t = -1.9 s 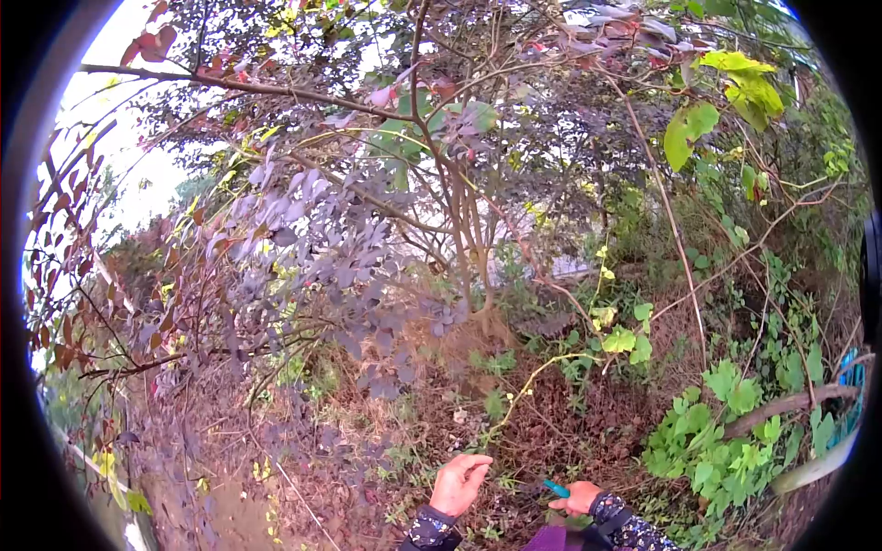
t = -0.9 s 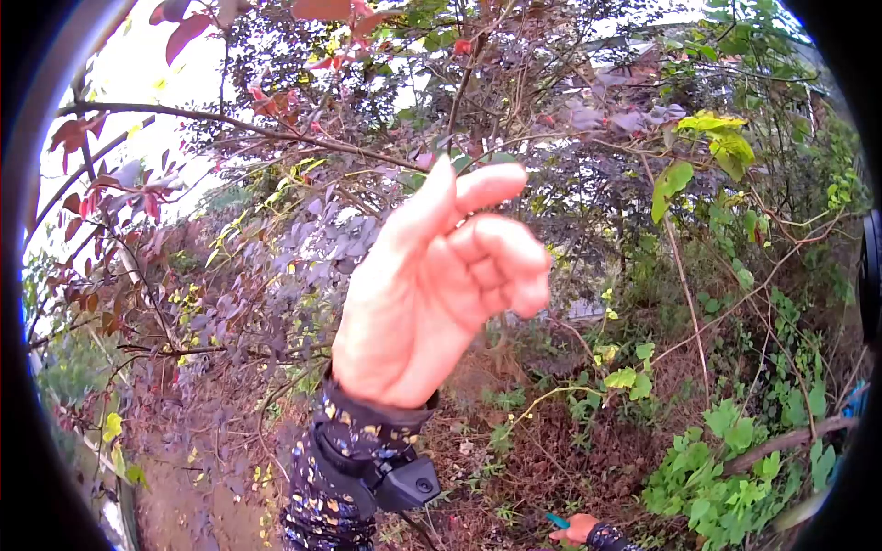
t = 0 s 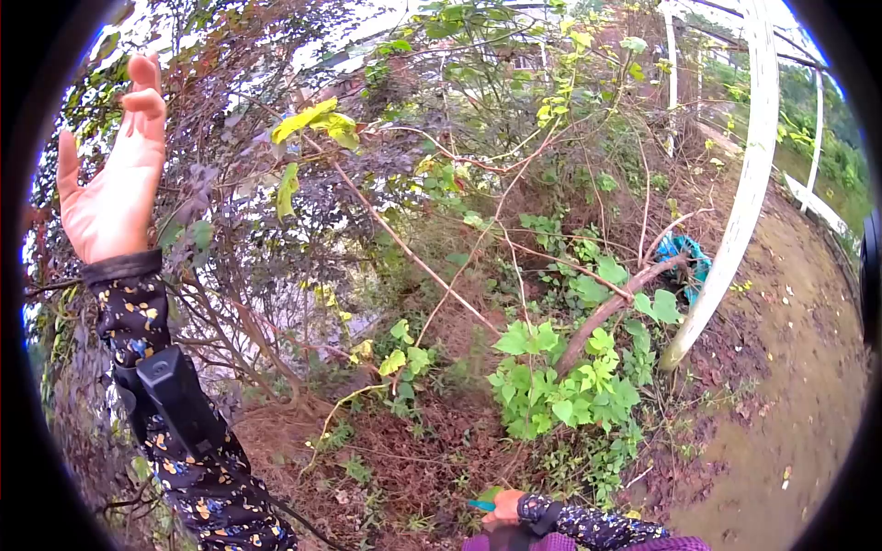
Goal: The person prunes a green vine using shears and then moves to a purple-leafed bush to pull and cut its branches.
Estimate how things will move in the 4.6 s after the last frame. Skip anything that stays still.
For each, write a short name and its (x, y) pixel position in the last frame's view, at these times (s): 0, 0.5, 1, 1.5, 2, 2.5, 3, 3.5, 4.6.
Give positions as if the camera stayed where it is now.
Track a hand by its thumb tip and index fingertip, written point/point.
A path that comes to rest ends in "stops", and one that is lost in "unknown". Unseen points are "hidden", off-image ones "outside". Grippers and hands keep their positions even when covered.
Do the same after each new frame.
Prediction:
teal-handled pruning shears: (475, 504) (472, 511) (374, 476) (207, 476) (204, 452) (197, 436) (186, 422) (188, 415) (195, 425)
long branch with purple and red leaves: hidden (147, 224) (162, 482) (150, 519) (176, 536) (201, 546) (186, 533) (199, 538) outside
left hand: (86, 126)/(143, 68) (136, 229)/(152, 229) (148, 465)/(170, 472) (139, 499)/(161, 507) (165, 529)/(187, 546) outside (185, 545)/outside outside outside
right hand: (482, 517)/(508, 516) (473, 525)/(498, 524) (387, 515)/(385, 496) (245, 530)/(234, 498) (236, 499)/(235, 482) (223, 456)/(214, 473) (215, 441)/(197, 466) (217, 424)/(196, 459) (224, 432)/(221, 465)

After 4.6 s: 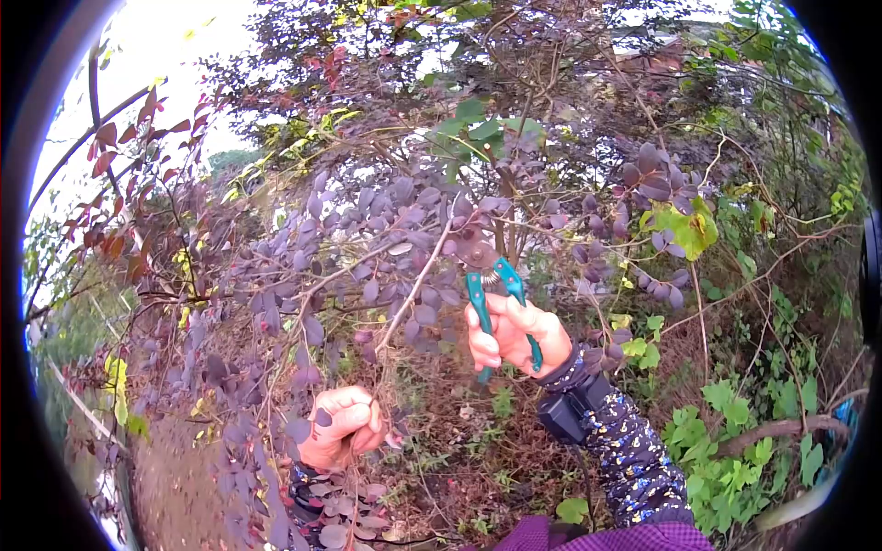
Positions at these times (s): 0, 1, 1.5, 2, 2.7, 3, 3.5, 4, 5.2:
teal-handled pruning shears: (487, 270) (498, 441) (542, 479) (531, 499) (532, 490) (532, 487) (534, 482) (444, 405) (401, 386)
long branch with purple and red leaves: (376, 386) (436, 473) hidden hidden hidden hidden hidden hidden hidden
small sprig of dark purple leaves: hidden hidden hidden hidden (413, 288) (413, 288) (412, 302) (367, 414) (383, 425)
left hand: (359, 404)/(372, 420) (423, 480)/(429, 486) (401, 437)/(410, 435) (428, 480)/(438, 485) (363, 309)/(377, 310) (376, 243)/(400, 242) (379, 299)/(394, 291) (344, 393)/(360, 390) (374, 400)/(384, 397)
right hand: (518, 294)/(477, 318) (500, 464)/(493, 461) (533, 500)/(541, 504) (528, 516)/(547, 518) (533, 508)/(551, 508) (533, 504)/(554, 503) (534, 498)/(552, 497) (451, 436)/(440, 424) (405, 399)/(407, 414)

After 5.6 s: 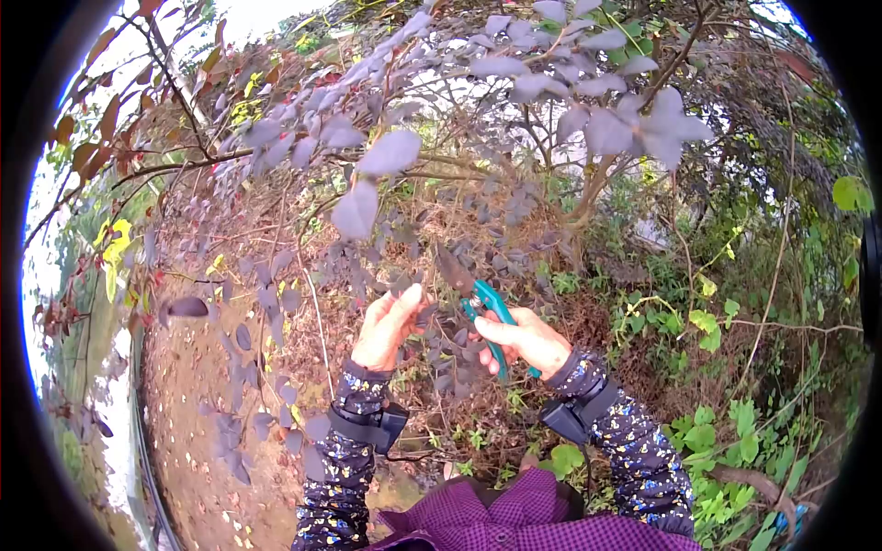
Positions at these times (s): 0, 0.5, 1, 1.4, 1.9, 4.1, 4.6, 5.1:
teal-handled pruning shears: (477, 296) (502, 317) (538, 436) (546, 445) (564, 443) hidden hidden (458, 481)
small sprig of dark purple leaves: (444, 344) (411, 289) (471, 400) (491, 403) (505, 452) hidden hidden hidden
left hand: (412, 293)/(421, 290) (417, 304)/(416, 310) (474, 424)/(475, 416) (491, 421)/(491, 425) (504, 431)/(505, 430) unknown
right hand: (478, 317)/(475, 334) (507, 347)/(501, 361) (538, 458)/(549, 455) (548, 467)/(560, 461) (558, 460)/(573, 458) unknown

